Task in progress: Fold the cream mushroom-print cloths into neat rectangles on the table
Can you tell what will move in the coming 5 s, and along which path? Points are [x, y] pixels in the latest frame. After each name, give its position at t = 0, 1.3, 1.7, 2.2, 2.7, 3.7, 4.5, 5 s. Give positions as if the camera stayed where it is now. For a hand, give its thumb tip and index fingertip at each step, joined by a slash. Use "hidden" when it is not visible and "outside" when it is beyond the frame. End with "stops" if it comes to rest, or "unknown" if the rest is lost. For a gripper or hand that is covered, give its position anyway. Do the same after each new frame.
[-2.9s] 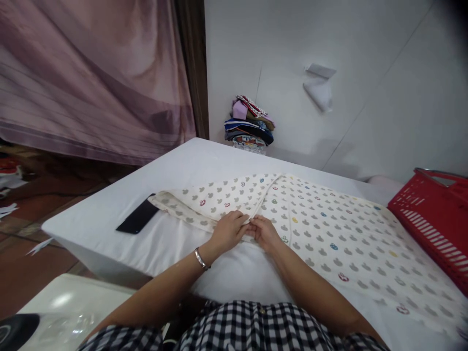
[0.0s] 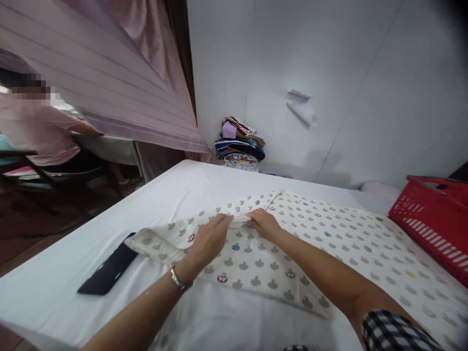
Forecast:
cream mushroom-print cloth: [296, 234] [284, 222] [284, 223] [281, 222] [282, 225] [280, 224] [273, 226] [275, 224]
left hand: [224, 227]/[234, 217] [213, 180]/[210, 174] [212, 185]/[209, 180] [217, 183]/[215, 177] [209, 180]/[208, 178] [190, 183]/[188, 183] [182, 194]/[180, 198] [177, 198]/[175, 200]
right hand: [252, 220]/[246, 219] [221, 185]/[224, 175] [254, 193]/[256, 189] [246, 197]/[248, 192] [246, 198]/[247, 191] [244, 198]/[246, 192] [199, 223]/[200, 211] [192, 224]/[194, 212]

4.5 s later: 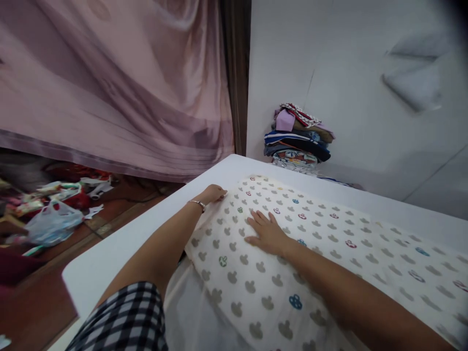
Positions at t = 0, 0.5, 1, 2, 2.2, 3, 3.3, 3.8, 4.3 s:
cream mushroom-print cloth: [358, 275] [364, 275] [364, 275] [364, 275] [364, 275] [433, 339] outside outside outside
left hand: [228, 191]/[225, 196] [223, 197]/[221, 197] [228, 194]/[225, 192] [230, 187]/[229, 187] [231, 186]/[228, 186] [198, 229]/[196, 219] [181, 233]/[184, 226] [169, 240]/[174, 229] unknown
right hand: [245, 238]/[246, 218] [238, 237]/[240, 218] [235, 237]/[237, 219] unknown

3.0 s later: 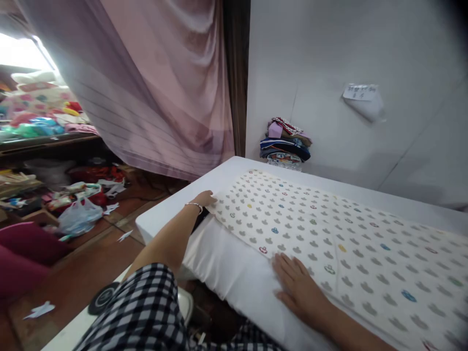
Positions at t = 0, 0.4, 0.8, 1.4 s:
cream mushroom-print cloth: [336, 232] [342, 236] [343, 239] [349, 240]
left hand: [214, 200]/[212, 195] [205, 199]/[206, 197] [200, 200]/[201, 197] unknown
right hand: [280, 293]/[271, 266] [326, 292]/[316, 278] [358, 313]/[343, 305] [387, 345]/[368, 329]

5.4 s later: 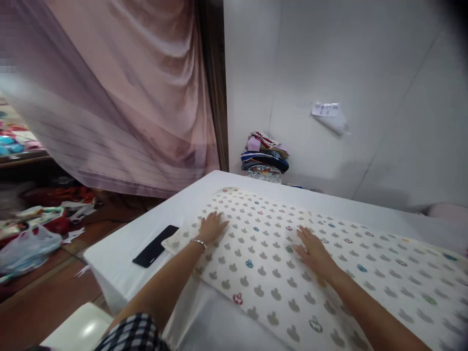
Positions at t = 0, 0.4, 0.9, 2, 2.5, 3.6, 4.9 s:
cream mushroom-print cloth: [322, 257] [304, 254] [305, 258] [305, 255] [304, 253] [292, 255] [306, 259]
right hand: [296, 245]/[296, 231] [296, 241]/[299, 230] [297, 244]/[299, 231] [298, 244]/[299, 231] [297, 241]/[298, 231] [266, 251]/[267, 239] [295, 222]/[302, 215]

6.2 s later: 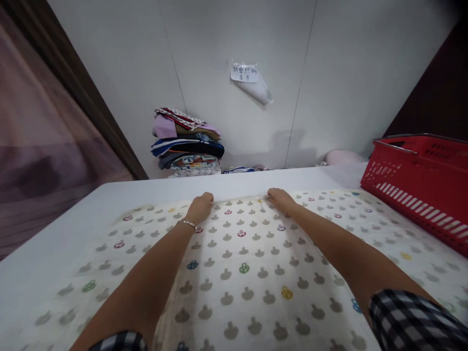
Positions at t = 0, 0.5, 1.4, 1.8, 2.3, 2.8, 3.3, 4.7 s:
cream mushroom-print cloth: [272, 271] [273, 270] [270, 267] [269, 266] [268, 266] [261, 267] stops
left hand: [209, 204]/[213, 202] [215, 203]/[212, 206] [215, 196]/[212, 199] [218, 196]/[215, 199] [234, 200]/[233, 195] [261, 210]/[259, 200] stops

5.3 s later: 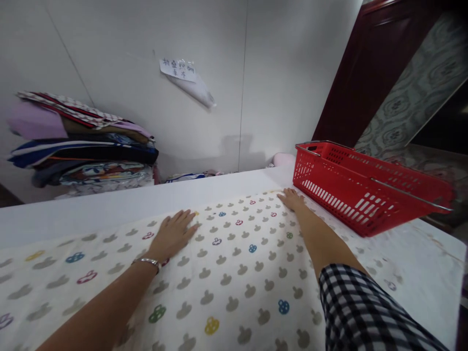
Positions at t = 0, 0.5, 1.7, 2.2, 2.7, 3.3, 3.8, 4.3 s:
cream mushroom-print cloth: [197, 300] [197, 299] [199, 298] [199, 315] [186, 348] [191, 345] hidden hidden
left hand: [195, 227]/[195, 215] [195, 226]/[195, 214] [195, 226]/[197, 214] [156, 310]/[163, 273] unknown
right hand: [279, 195]/[283, 190] [288, 199]/[290, 192] [289, 200]/[289, 196] unknown

